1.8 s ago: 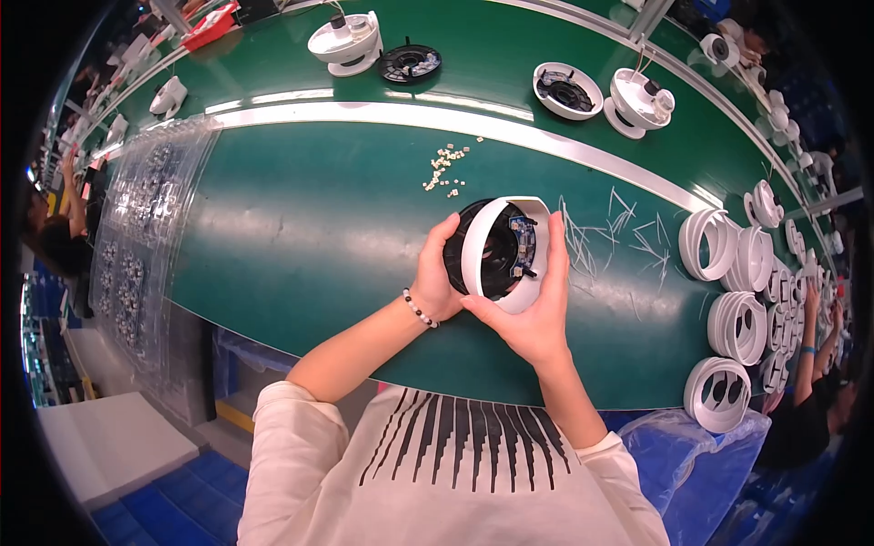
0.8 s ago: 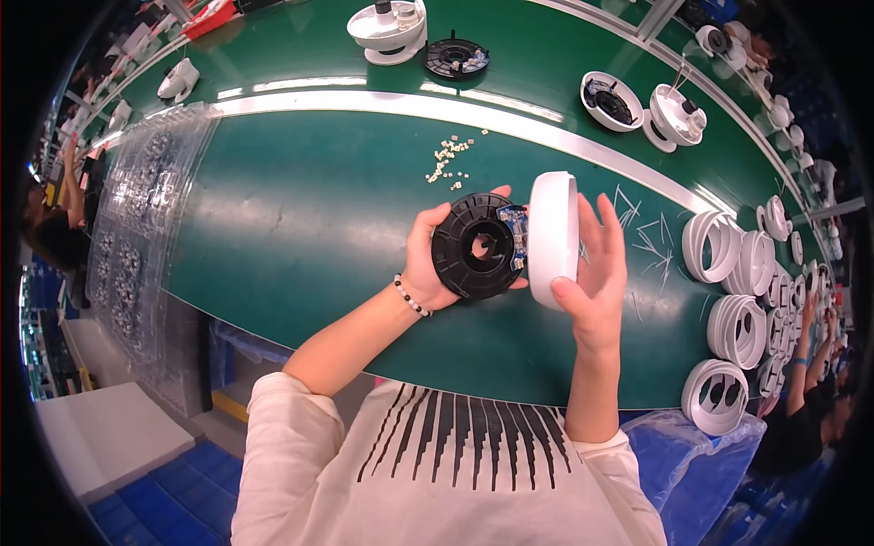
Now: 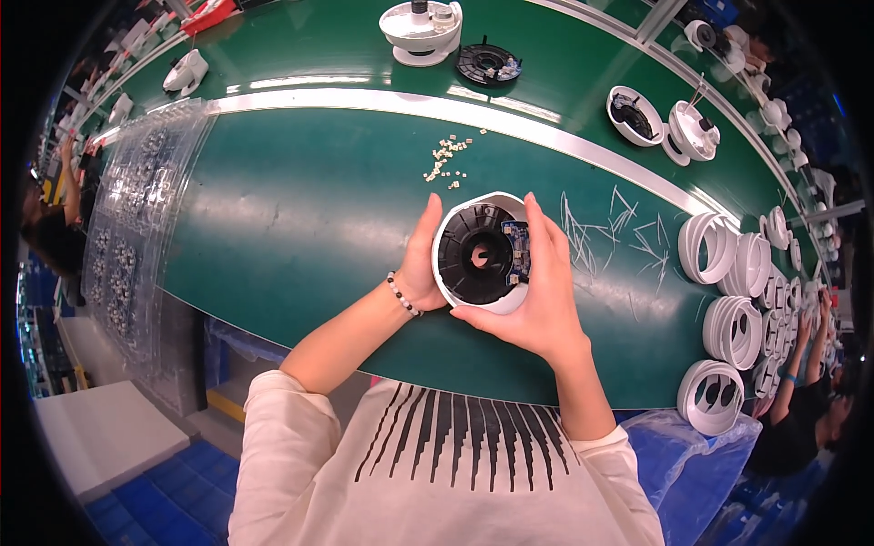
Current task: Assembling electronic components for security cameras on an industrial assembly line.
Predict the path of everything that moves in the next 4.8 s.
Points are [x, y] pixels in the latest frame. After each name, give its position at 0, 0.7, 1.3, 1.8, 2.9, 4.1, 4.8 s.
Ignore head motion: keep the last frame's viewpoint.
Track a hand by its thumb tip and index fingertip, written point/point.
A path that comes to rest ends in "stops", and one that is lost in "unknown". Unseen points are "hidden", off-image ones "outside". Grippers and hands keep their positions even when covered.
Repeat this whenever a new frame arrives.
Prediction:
white plastic housing ring: [483, 254] [493, 231] [490, 205] [353, 51] [407, 34] stops
black disc with circuit board: [481, 253] [493, 235] [489, 204] [352, 49] [405, 33] stops
white plastic housing ring: [709, 247] [709, 247] [709, 247] [719, 241] [521, 299] [437, 207] [400, 203]
black disc with circuit board: [489, 64] [489, 64] [489, 64] [489, 64] [614, 112] [437, 207] [410, 205]
left hand: [426, 189]/[506, 210] [451, 195]/[492, 189] [435, 154]/[474, 164] [308, 50]/[328, 44] [601, 100]/[598, 85] [394, 183]/[447, 178] [368, 156]/[427, 153]
right hand: [464, 308]/[536, 198] [466, 284]/[550, 202] [562, 254]/[606, 204] [698, 241]/[700, 242] [507, 363]/[518, 357] [411, 273]/[505, 160] [388, 265]/[466, 150]

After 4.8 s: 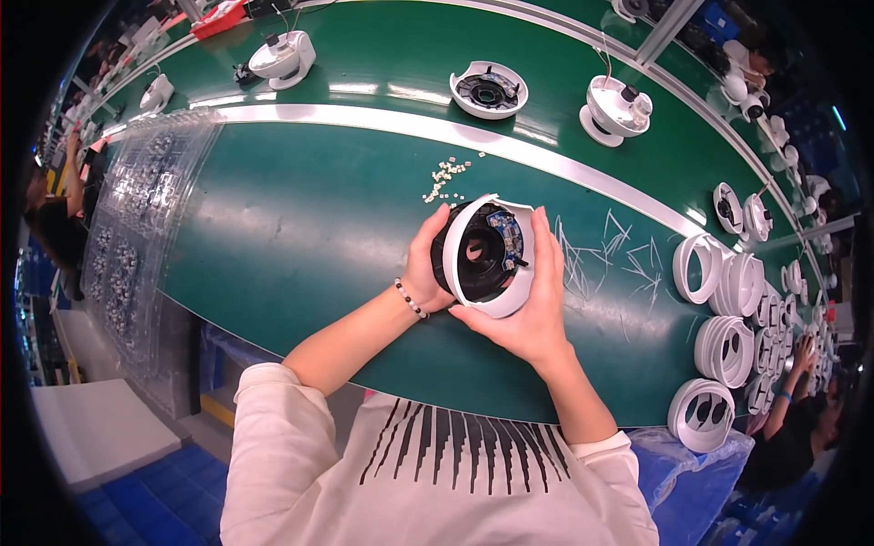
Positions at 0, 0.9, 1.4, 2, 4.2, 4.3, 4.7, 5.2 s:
white plastic housing ring: [490, 257] [456, 248] [462, 222] [424, 77] [522, 85] stops
black disc with circuit board: [478, 251] [454, 245] [461, 224] [419, 77] [523, 84] stops
left hand: [443, 202]/[493, 203] [426, 204]/[481, 215] [420, 196]/[457, 193] [416, 70]/[415, 77] unknown
right hand: [462, 307]/[545, 213] [452, 313]/[496, 199] [435, 292]/[500, 226] [559, 374]/[605, 352] [418, 348]/[435, 320] [417, 349]/[433, 321] [419, 350]/[433, 323] [423, 345]/[431, 313]

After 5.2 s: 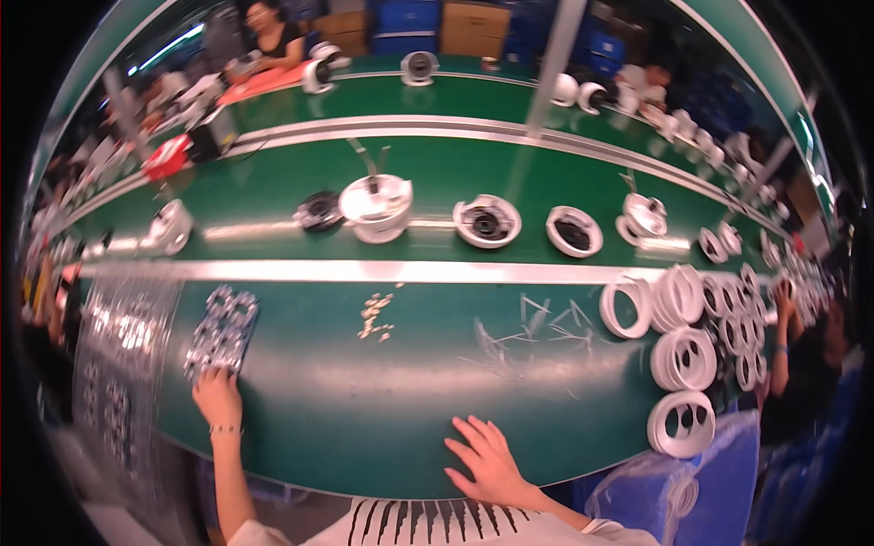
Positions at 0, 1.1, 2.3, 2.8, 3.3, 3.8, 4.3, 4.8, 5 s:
white plastic housing ring: [627, 307] [627, 307] [627, 307] [627, 307] [627, 307] [627, 307] [627, 307] [563, 295] [564, 301]
black disc with circuit board: [320, 212] [320, 212] [320, 212] [320, 212] [320, 212] [320, 212] [320, 212] [320, 212] [394, 205]
blue circuit board panel: [223, 333] [219, 340] [216, 342] [216, 339] [213, 333] [215, 340] [201, 344] stops
left hand: [230, 379]/[223, 373] [204, 378]/[204, 372] [217, 389]/[212, 386] [223, 379]/[217, 380] [221, 380]/[213, 380] [211, 377]/[205, 377] [319, 347]/[319, 334] [406, 213]/[396, 198] [416, 217]/[414, 210]
right hand: [451, 472]/[449, 443] [447, 460]/[437, 433] [442, 460]/[432, 431] unknown

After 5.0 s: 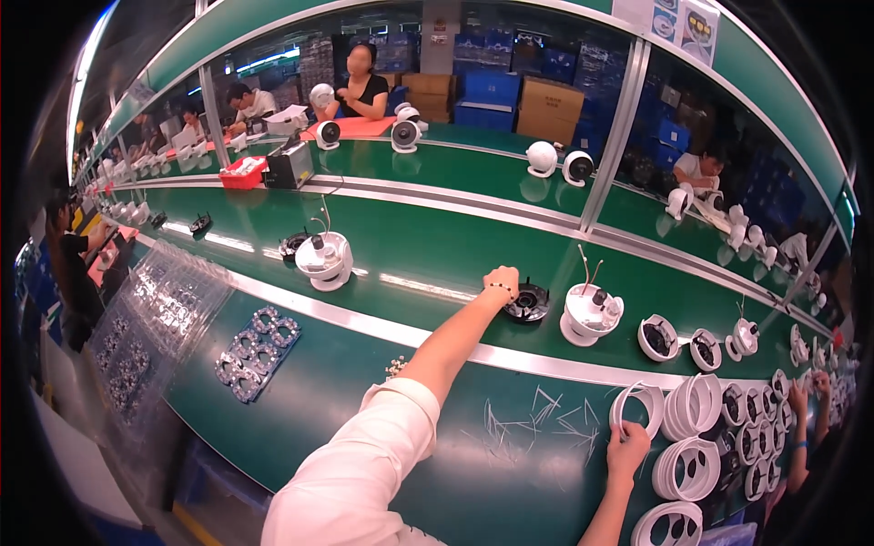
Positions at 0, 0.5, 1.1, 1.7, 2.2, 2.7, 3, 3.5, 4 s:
white plastic housing ring: [636, 412] [596, 437] [427, 496] [452, 436] [376, 416] [355, 419] [352, 416] [355, 412] [336, 408]
black disc with circuit board: [526, 302] [483, 306] [346, 382] [366, 389] [360, 419] [345, 420] [345, 416] [352, 411] [334, 408]
left hand: [510, 288]/[509, 280] [468, 304]/[467, 292] [381, 387]/[366, 358] [392, 407]/[362, 359] [368, 381]/[409, 387] [365, 374]/[404, 380] [348, 368]/[405, 382] [359, 395]/[398, 387] [340, 382]/[386, 374]
right hand: [617, 425]/[622, 422] [574, 466]/[582, 469] [421, 524]/[441, 461] [437, 459]/[508, 406] [380, 449]/[437, 381] [377, 457]/[402, 381] [380, 456]/[401, 377] [372, 445]/[403, 380] [364, 439]/[418, 375]

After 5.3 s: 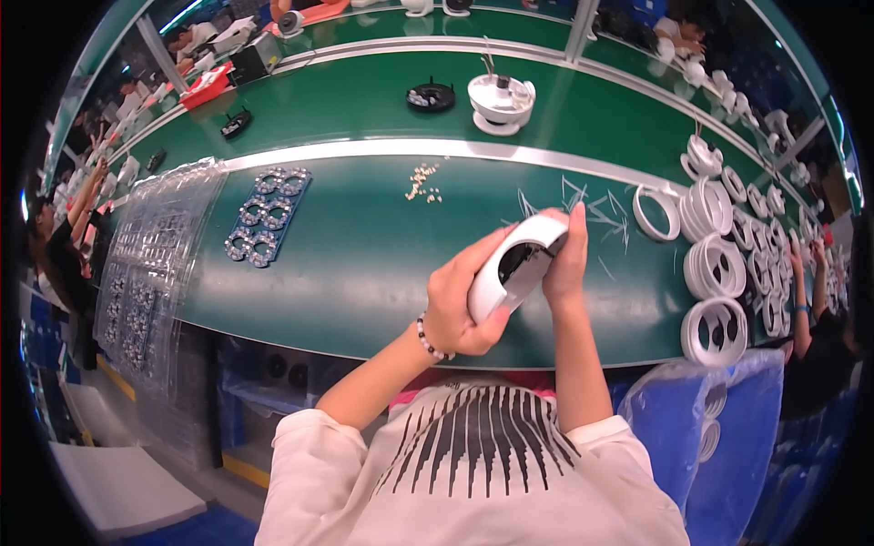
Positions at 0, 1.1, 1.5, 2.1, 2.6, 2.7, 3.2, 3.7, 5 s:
white plastic housing ring: [519, 266] [507, 75] [404, 74] [557, 75] stops
black disc with circuit board: [524, 263] [506, 74] [405, 73] [555, 73] stops
white plastic housing ring: [657, 213] [657, 213] [655, 205] [455, 244] [509, 166] [495, 159] [458, 169] [459, 161] [409, 91]
black disc with circuit board: [430, 97] [430, 97] [430, 97] [499, 105] [434, 144] [460, 164] [450, 188] [447, 175] [407, 94]
left hand: [506, 304]/[498, 231] [387, 118]/[406, 115] [375, 91]/[373, 97] [491, 98]/[484, 87] [430, 163]/[418, 146] [451, 188]/[438, 160] [427, 172]/[466, 176] [424, 170]/[465, 173] [401, 100]/[410, 101]
right hand: [584, 200]/[529, 227] [622, 213]/[634, 201] [656, 235]/[658, 231] [465, 305]/[463, 240] [493, 227]/[539, 170] [489, 209]/[540, 162] [456, 240]/[499, 159] [454, 226]/[502, 155] [479, 238]/[537, 179]

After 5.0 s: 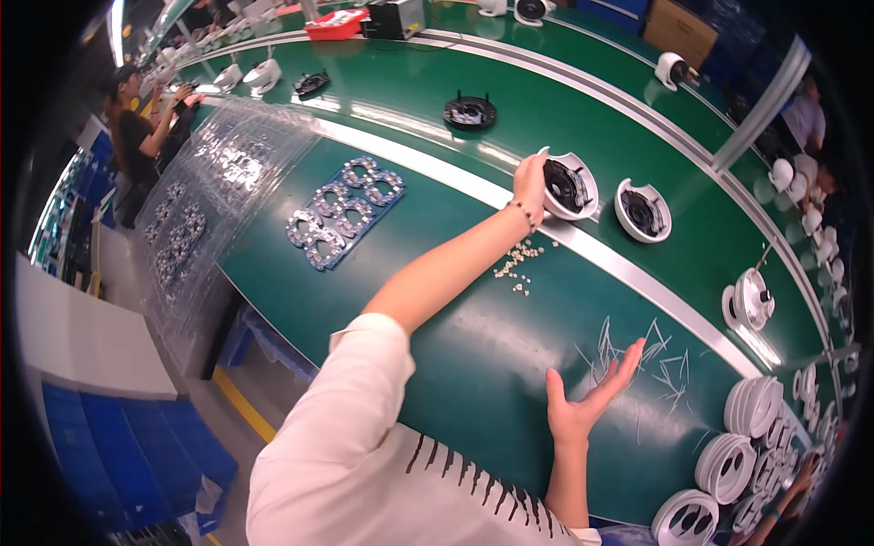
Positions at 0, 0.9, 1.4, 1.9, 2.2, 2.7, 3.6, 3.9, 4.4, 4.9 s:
white plastic housing ring: [567, 186] [654, 196] stops
black disc with circuit board: [563, 186] [653, 197] stops
blue circuit board panel: [344, 212] [349, 203] [336, 212] [337, 212] [336, 212] [333, 208] [329, 207] [326, 207] [334, 202] [348, 199]
left hand: [541, 155]/[549, 158] [391, 175]/[385, 174] [377, 185]/[373, 183] [382, 182]/[377, 179] [380, 182]/[377, 180] [380, 165]/[376, 161] [386, 192]/[380, 184] [386, 184]/[378, 183] [381, 177]/[375, 177] [376, 169]/[373, 165]
right hand: [554, 372]/[641, 346] [549, 376]/[597, 342] [537, 380]/[582, 351] [533, 377]/[573, 348] [532, 377]/[571, 348] [536, 378]/[575, 349] [563, 391]/[594, 365] [558, 393]/[590, 369] [556, 391]/[590, 368] [640, 412]/[674, 399]

